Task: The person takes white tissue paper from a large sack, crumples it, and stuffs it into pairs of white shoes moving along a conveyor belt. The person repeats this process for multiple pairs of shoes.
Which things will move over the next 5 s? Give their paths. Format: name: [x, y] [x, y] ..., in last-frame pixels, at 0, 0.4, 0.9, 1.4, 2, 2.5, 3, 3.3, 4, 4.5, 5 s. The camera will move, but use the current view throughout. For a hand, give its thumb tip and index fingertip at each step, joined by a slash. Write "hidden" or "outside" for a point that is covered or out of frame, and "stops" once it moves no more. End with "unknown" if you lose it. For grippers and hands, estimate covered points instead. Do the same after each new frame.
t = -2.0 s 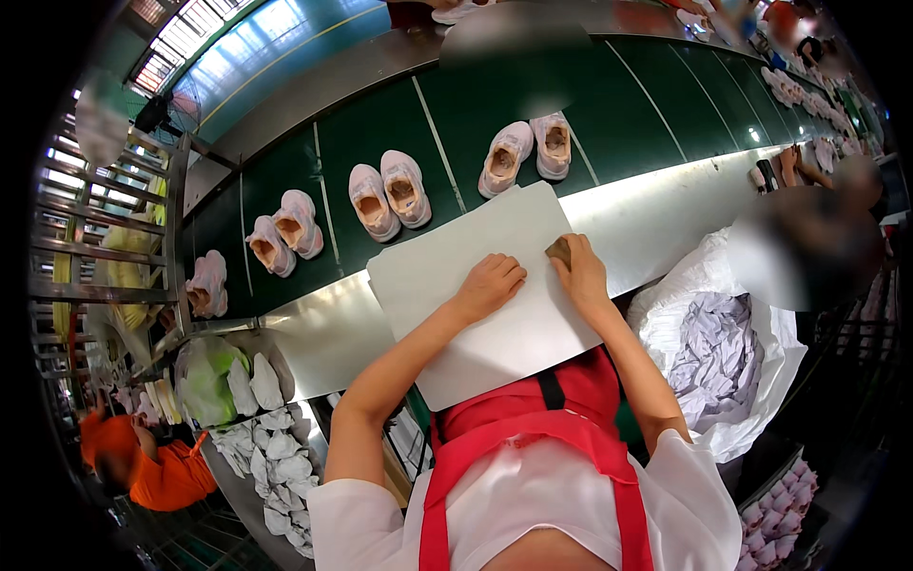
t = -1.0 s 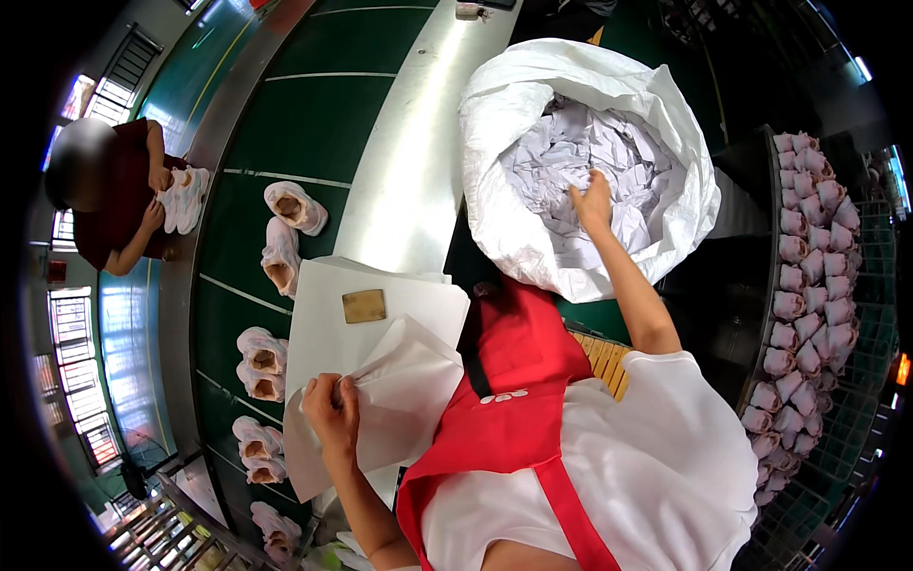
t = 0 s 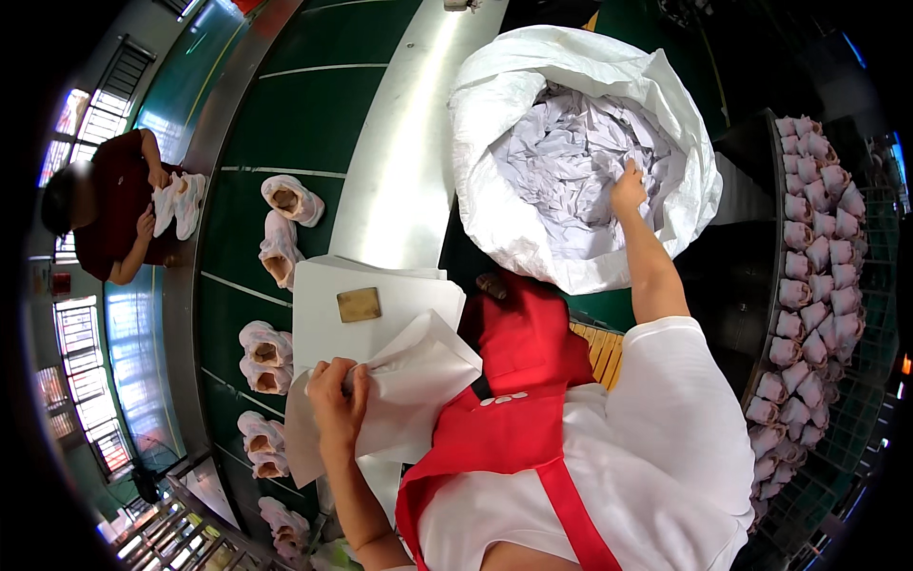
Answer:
white tissue paper sheet: [392, 393] [395, 392] [361, 399] [331, 463] [327, 415] [338, 436] [343, 384] [302, 395] [307, 408] [304, 384] [279, 314]
crumpled lavender tissue paper: [616, 183] [601, 150] [366, 257] [290, 438] hidden hidden hidden hidden hidden hidden hidden
pale pink-white sneaker: [267, 374] [267, 374] [267, 374] [267, 374] [267, 374] [267, 374] [267, 374] [267, 374] [267, 374] [267, 374] [273, 322]
left hand: [360, 368]/[354, 372] [350, 368]/[346, 371] [292, 378]/[293, 371] [319, 459]/[279, 450] [372, 438]/[307, 421] [329, 450]/[338, 406] [311, 381]/[324, 358] [304, 414]/[289, 395] [250, 416]/[269, 388] [257, 387]/[274, 369] [264, 315]/[255, 308]
right hand: [611, 183]/[632, 159] [631, 136]/[626, 140] [372, 285]/[367, 279] [374, 468]/[284, 411] [330, 436]/[304, 411] [338, 431]/[325, 438] [354, 412]/[317, 394] [325, 406]/[287, 373] [327, 424]/[304, 398] [318, 397]/[291, 386] [291, 315]/[277, 301]

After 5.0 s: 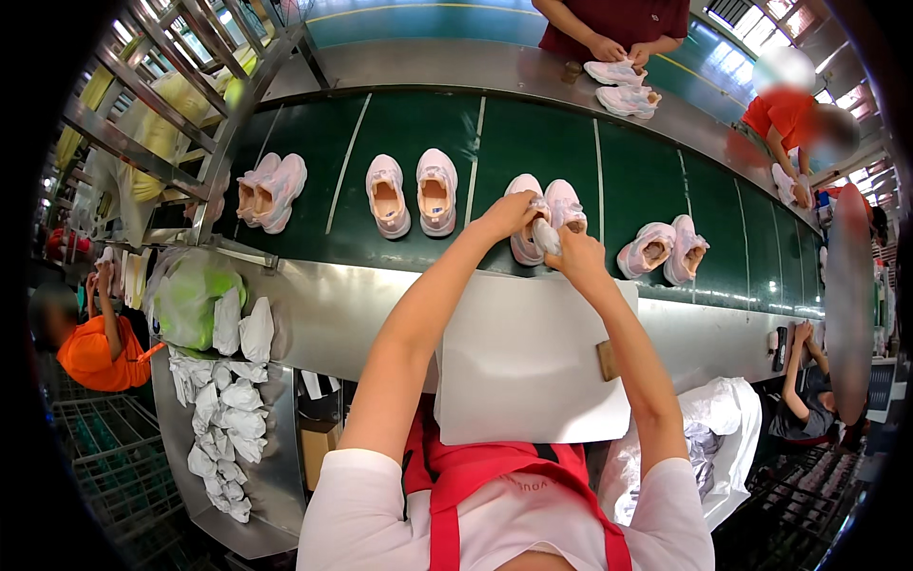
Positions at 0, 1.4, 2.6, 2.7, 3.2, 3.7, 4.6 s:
white tissue paper sheet: [531, 360] [531, 360] [531, 360] [521, 366] [515, 391] [523, 401] [587, 425]
pale pink-white sneaker: [646, 248] [651, 246] [682, 253] stops
pale pink-white sneaker: [525, 220] [538, 220] hidden hidden hidden hidden [572, 229]
left hand: [536, 212]/[538, 197] [524, 218]/[518, 192] [569, 355]/[584, 347] [567, 347]/[583, 337] [568, 369]/[564, 369] [584, 391]/[591, 389] [610, 378]/[622, 368]
right hand: [548, 254]/[559, 235] [627, 266]/[647, 253] [604, 348]/[612, 340] [592, 358]/[599, 350] [625, 372]/[641, 359] [632, 504]/[638, 500] [685, 399]/[688, 383]

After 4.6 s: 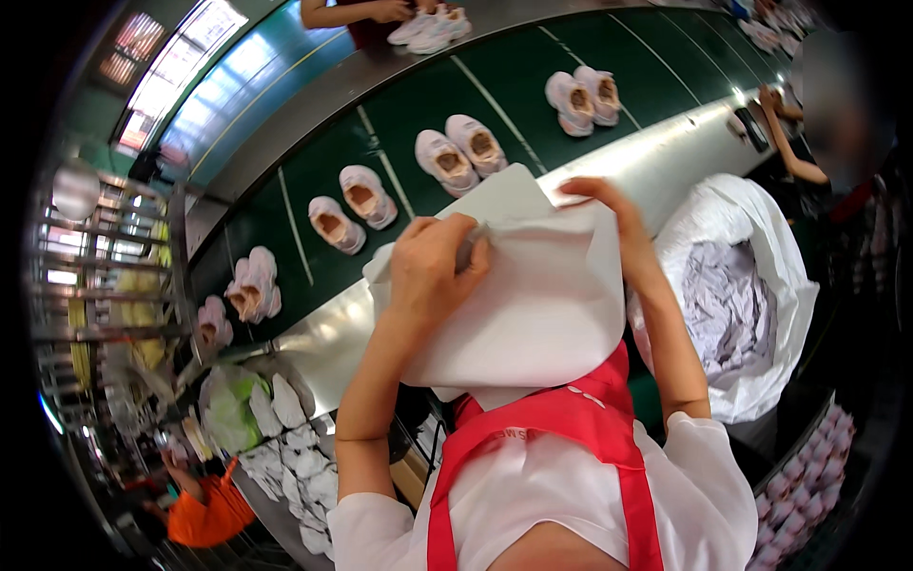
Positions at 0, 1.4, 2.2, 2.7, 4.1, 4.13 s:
white tissue paper sheet: [514, 300] [439, 318] [391, 282] [367, 275] [391, 198] [393, 200]
pale pink-white sneaker: [368, 196] [368, 196] [368, 196] [368, 196] [390, 197] [392, 198]
left hand: [473, 242]/[469, 226] [419, 259]/[459, 255] [380, 255]/[382, 250] [339, 242]/[356, 257] [387, 204]/[379, 185] [389, 203]/[381, 186]
right hand: [590, 212]/[585, 196] [454, 367]/[426, 351] [403, 317]/[402, 261] [385, 308]/[374, 260] [402, 201]/[388, 178] [404, 202]/[390, 180]

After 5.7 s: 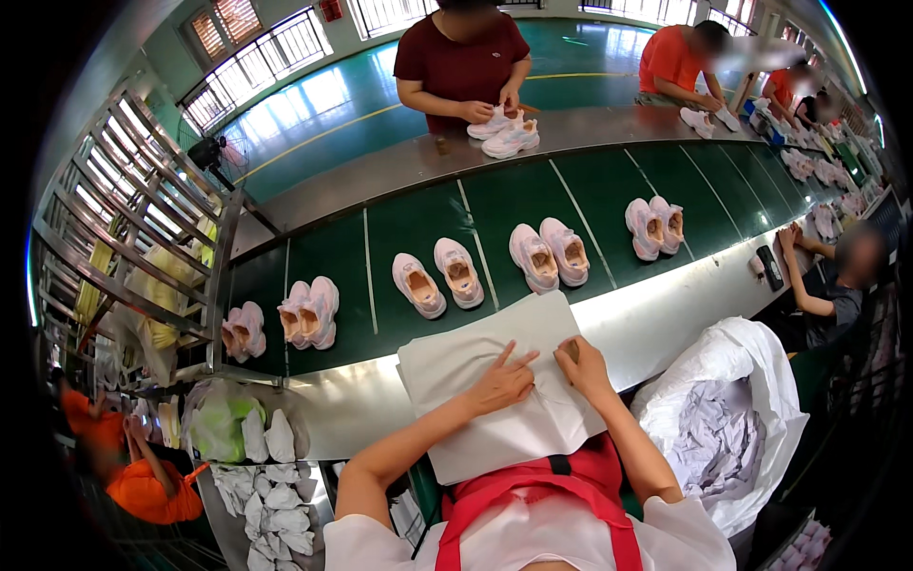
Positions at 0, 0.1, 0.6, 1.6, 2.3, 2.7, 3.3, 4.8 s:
white tissue paper sheet: [496, 388] [490, 404] [548, 427] [570, 430] [497, 421] [522, 430] [572, 384] [489, 358]
crumpled lavender tissue paper: hidden hidden hidden [731, 421] [529, 337] [556, 368] [600, 419] hidden
left hand: [529, 384]/[529, 378] [527, 401]/[519, 396] [530, 383]/[521, 382] [565, 406]/[559, 399] [502, 369]/[496, 347] [542, 384]/[518, 327] [474, 355]/[494, 351] [473, 323]/[476, 334]
right hand: [551, 362]/[558, 353] [547, 356]/[555, 340] [622, 397]/[625, 380] [738, 423]/[743, 429] [586, 393]/[612, 334] [515, 430]/[509, 376] [575, 400]/[589, 389] [494, 387]/[506, 334]

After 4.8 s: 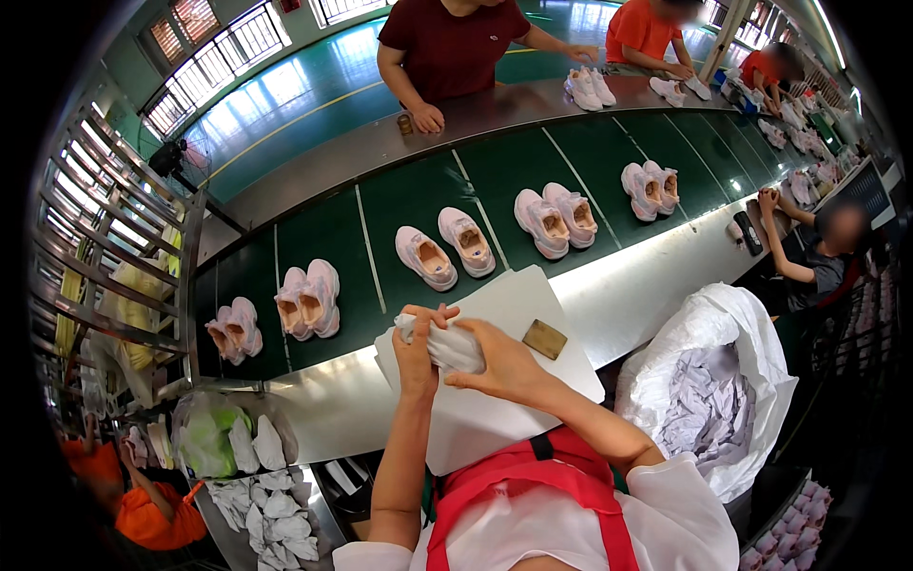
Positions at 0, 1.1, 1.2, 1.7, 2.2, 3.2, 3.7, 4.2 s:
small brown block: [544, 338] [544, 338] [544, 338] [544, 338] [544, 338] [529, 335] [530, 349] [566, 330]
white tissue paper sheet: [445, 344] [425, 274] hidden hidden hidden hidden hidden hidden
white tissue paper sheet: [488, 393] [488, 393] [488, 393] [488, 393] [488, 393] [488, 393] [474, 377] [479, 407]
pale pink-white sneaker: [465, 241] [465, 241] [465, 241] [465, 241] [462, 235] [482, 223] stops
pale pink-white sneaker: [425, 257] [422, 265] [422, 267] [426, 271] [429, 272] [453, 242] stops
left hand: [426, 309]/[431, 320] [418, 255]/[415, 257] [423, 256]/[418, 256] [429, 277]/[420, 257] [426, 274]/[408, 250] [505, 353]/[504, 346] [504, 352]/[513, 339] [514, 366]/[504, 364]
right hand: [455, 373]/[463, 318] [429, 285]/[432, 267] [431, 285]/[434, 272] [437, 276]/[438, 254] [481, 262]/[484, 240] [520, 343]/[531, 329] [516, 353]/[525, 345] [638, 334]/[642, 325]

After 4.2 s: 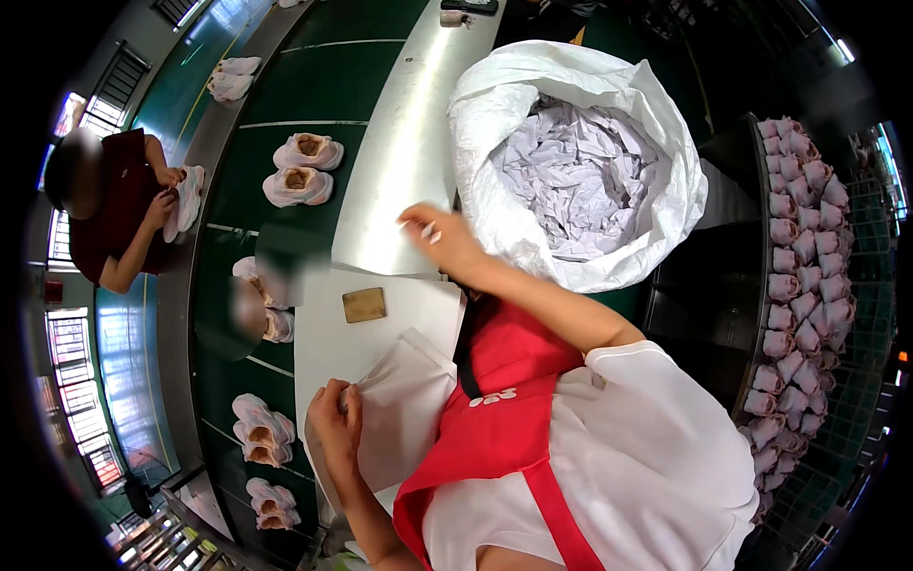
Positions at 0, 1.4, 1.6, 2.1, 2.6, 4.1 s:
white tissue paper sheet: [392, 414] [418, 419] [403, 417] [359, 483] [350, 395] [332, 465]
crumpled lavender tissue paper: hidden [339, 331] [354, 374] [317, 456] hidden hidden
left hand: [354, 386]/[349, 391] [409, 411]/[387, 415] [354, 398]/[341, 407] [313, 452]/[292, 433] [398, 432]/[345, 411] [293, 452]/[311, 453]
right hand: [414, 232]/[411, 219] [390, 307]/[371, 290] [370, 383]/[335, 365] [367, 458]/[293, 423] [323, 394]/[311, 364] [360, 478]/[314, 443]

